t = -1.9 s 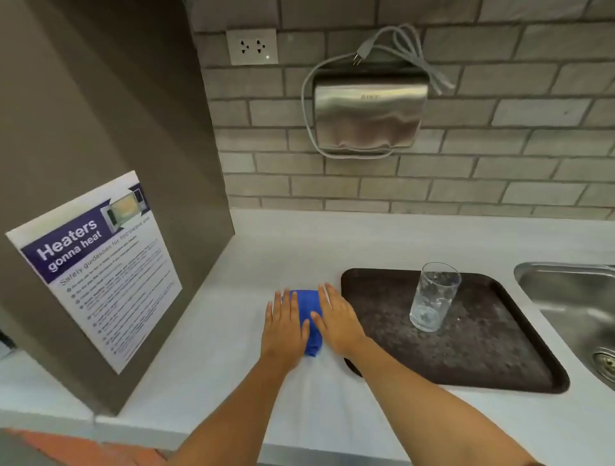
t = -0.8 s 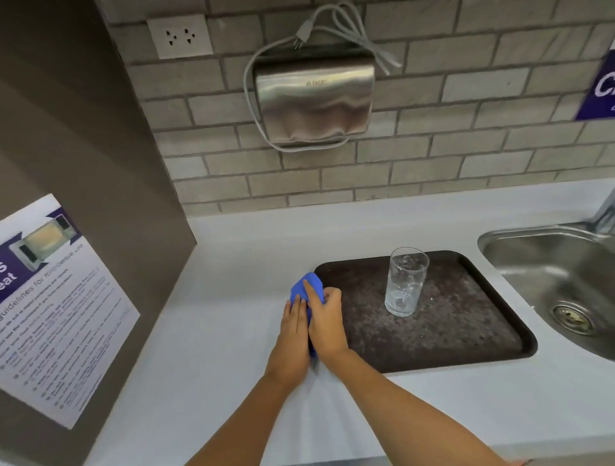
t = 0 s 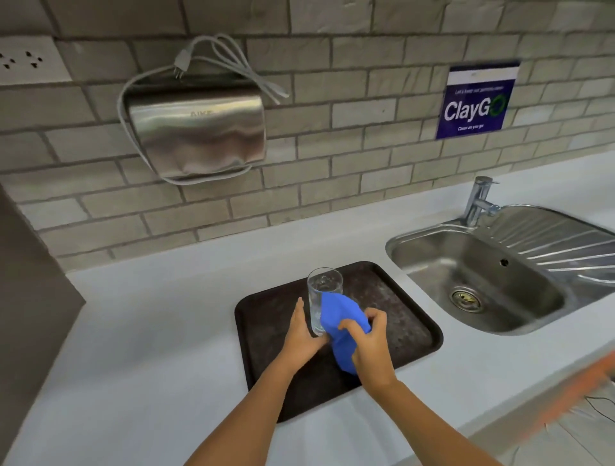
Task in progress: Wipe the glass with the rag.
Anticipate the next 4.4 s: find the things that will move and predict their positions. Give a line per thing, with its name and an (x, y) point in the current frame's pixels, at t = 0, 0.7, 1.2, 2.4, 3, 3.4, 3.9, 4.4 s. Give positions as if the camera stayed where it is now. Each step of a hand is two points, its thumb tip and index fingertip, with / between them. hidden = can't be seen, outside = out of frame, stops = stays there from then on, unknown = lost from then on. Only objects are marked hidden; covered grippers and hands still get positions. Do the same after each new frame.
blue rag: (343, 329) (324, 307) (286, 312) (272, 299) (275, 313) (269, 317) (272, 320) (286, 313)
clear drinking glass: (324, 298) (298, 302) hidden (250, 297) (253, 301) (253, 288) (257, 283) (271, 290)
left hand: (335, 331)/(314, 296) (314, 305)/(318, 303) unknown
right hand: (340, 324)/(355, 321) (313, 301)/(336, 287) (269, 321)/(273, 285) (269, 273)/(257, 271) (266, 279)/(265, 266) (264, 295)/(262, 271) (269, 296)/(266, 271) (286, 276)/(287, 267)

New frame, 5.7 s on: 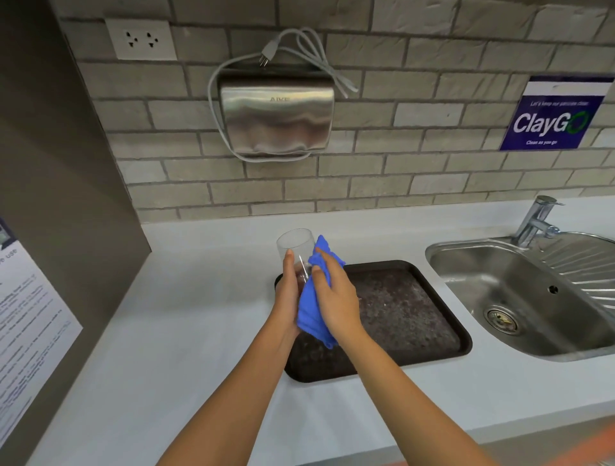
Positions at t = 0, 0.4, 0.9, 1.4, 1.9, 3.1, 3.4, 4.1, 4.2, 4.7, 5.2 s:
blue rag: (315, 294) (317, 291) (316, 293) (312, 292) (323, 302) (315, 309) (321, 294) (352, 275) (346, 277) (336, 272) (337, 273)
clear drinking glass: (300, 264) (301, 256) (298, 256) (298, 258) (311, 270) (295, 289) (311, 269) (330, 265) (327, 264) (320, 251) (317, 248)
left hand: (297, 254)/(323, 267) (309, 265)/(321, 263) (303, 257)/(335, 260) (299, 254)/(331, 258) (300, 259)/(313, 264) (290, 268)/(308, 278) (303, 262)/(316, 270) (323, 240)/(335, 249) (318, 240)/(330, 248) (328, 245)/(335, 249) (317, 242)/(336, 246)
right hand: (317, 265)/(316, 248) (313, 269)/(311, 248) (309, 276)/(304, 254) (311, 270)/(308, 249) (327, 266)/(326, 257) (315, 274)/(306, 276) (321, 272)/(322, 256) (344, 244)/(325, 255) (341, 245)/(326, 252) (330, 256)/(331, 235) (329, 260)/(325, 238)

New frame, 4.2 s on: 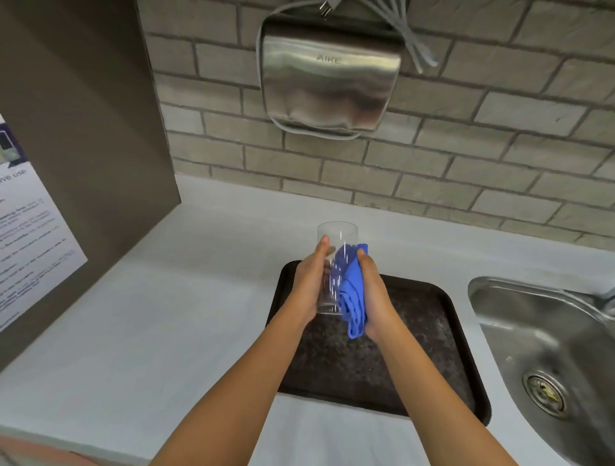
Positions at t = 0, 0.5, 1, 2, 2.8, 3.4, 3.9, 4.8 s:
blue rag: (352, 290) (339, 282) (339, 284) (343, 283) (348, 289) (347, 285) (350, 286) (392, 333)
clear drinking glass: (335, 268) (331, 250) (328, 247) (334, 247) (330, 266) (337, 252) (342, 246) (347, 290)
left hand: (331, 239)/(344, 251) (342, 247)/(350, 253) (329, 240)/(353, 250) (341, 250)/(354, 257) (321, 236)/(350, 251) (341, 238)/(361, 251) (346, 246)/(352, 266) (364, 275)/(342, 263)
right hand: (356, 251)/(339, 254) (337, 261)/(348, 236) (334, 266)/(337, 239) (336, 266)/(341, 236) (351, 261)/(350, 241) (350, 262)/(354, 234) (339, 286)/(346, 259) (391, 315)/(399, 291)

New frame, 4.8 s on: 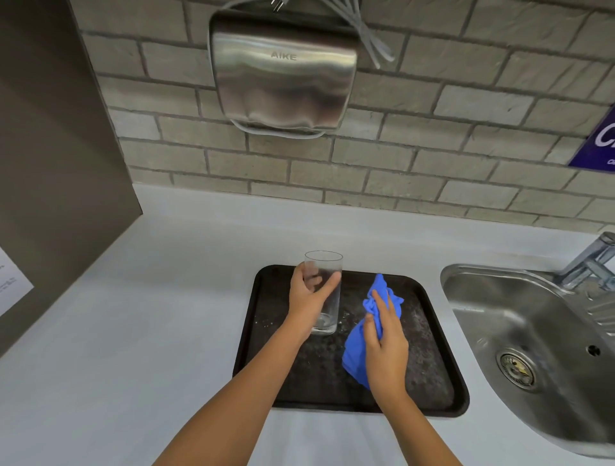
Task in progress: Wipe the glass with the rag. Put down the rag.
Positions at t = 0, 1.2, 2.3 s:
blue rag: (369, 331) (296, 327) (190, 339)
clear drinking glass: (323, 292) (339, 289) (339, 289)
left hand: (338, 275)/(316, 264) (296, 308)/(295, 287) (167, 328)/(164, 324)
right hand: (367, 314)/(373, 288) (298, 324)/(302, 291) (219, 313)/(205, 303)

